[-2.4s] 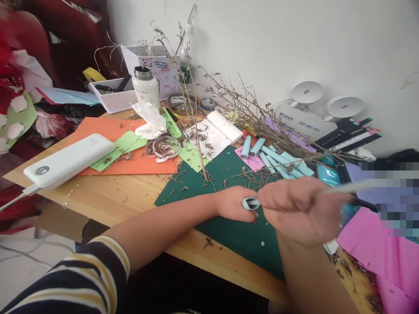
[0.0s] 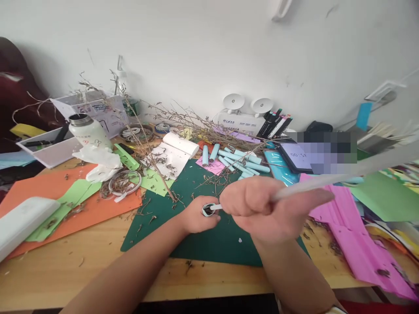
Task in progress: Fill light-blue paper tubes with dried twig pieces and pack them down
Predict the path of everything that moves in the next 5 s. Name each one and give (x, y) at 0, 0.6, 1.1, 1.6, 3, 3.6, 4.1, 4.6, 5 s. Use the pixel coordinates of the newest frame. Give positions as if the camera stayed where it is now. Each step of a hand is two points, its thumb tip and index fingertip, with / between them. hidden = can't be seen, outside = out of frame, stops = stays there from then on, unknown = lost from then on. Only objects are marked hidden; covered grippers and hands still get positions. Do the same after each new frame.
long translucent glue stick: (288, 191) (248, 180) (230, 181) (234, 169) hidden (257, 189) (233, 192) (235, 192) (235, 195)
right hand: (273, 184)/(247, 205) (245, 183)/(231, 205) (228, 188)/(222, 207) (248, 179)/(237, 201) unknown

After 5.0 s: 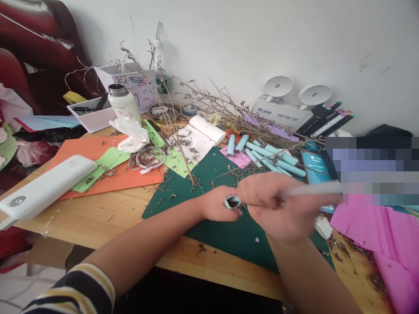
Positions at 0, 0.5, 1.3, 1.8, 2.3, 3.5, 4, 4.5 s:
long translucent glue stick: (291, 192) (297, 201) (288, 185) (313, 187) (305, 189) (295, 189) (303, 182) (290, 177)
right hand: (346, 191)/(284, 211) (345, 196)/(278, 210) (333, 183)/(280, 205) (360, 165)/(292, 198) (357, 177)/(287, 203) (340, 190)/(279, 211) (323, 181)/(276, 210) (323, 179)/(275, 214)

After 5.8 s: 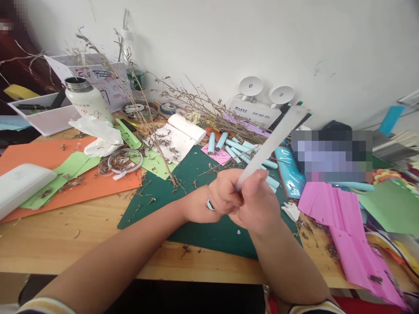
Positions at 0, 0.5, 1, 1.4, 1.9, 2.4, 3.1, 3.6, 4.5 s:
long translucent glue stick: (247, 173) (233, 156) (257, 165) (276, 167) (241, 157) (304, 179) (239, 200) (271, 203) (268, 200)
right hand: (252, 169)/(236, 204) (234, 167)/(231, 197) (256, 182)/(239, 202) (280, 171)/(243, 190) (257, 149)/(229, 184) unknown

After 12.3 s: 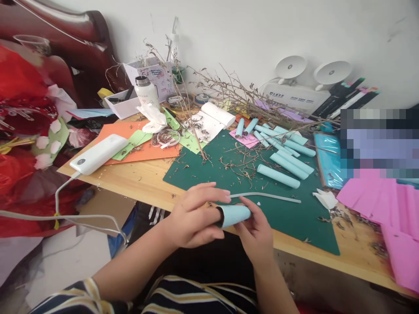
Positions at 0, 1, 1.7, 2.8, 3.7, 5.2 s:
light-blue paper tube: (233, 215) (236, 195) (232, 203) (222, 216) (215, 225) (212, 202)
left hand: (222, 238)/(223, 221) (207, 193)/(208, 189) (210, 200)/(213, 193) unknown
right hand: (233, 218)/(236, 200) (251, 212)/(250, 197) (245, 218)/(249, 207) (239, 225)/(238, 217) (234, 236)/(230, 217) (262, 207)/(260, 209)

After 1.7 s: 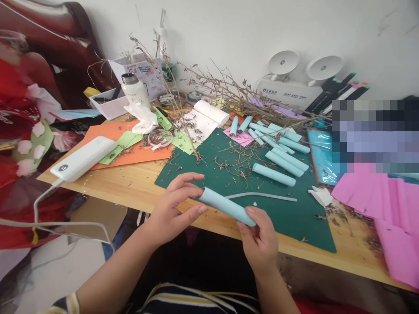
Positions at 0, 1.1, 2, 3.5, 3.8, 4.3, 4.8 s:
light-blue paper tube: (227, 207) (217, 221) (210, 232) (206, 207) (206, 206) (206, 216) (194, 213)
right hand: (241, 221)/(245, 211) (235, 229)/(233, 222) (230, 242)/(226, 222) (258, 209)/(256, 211) (255, 203)/(250, 187) (232, 228)/(211, 210) (219, 240)/(201, 236)

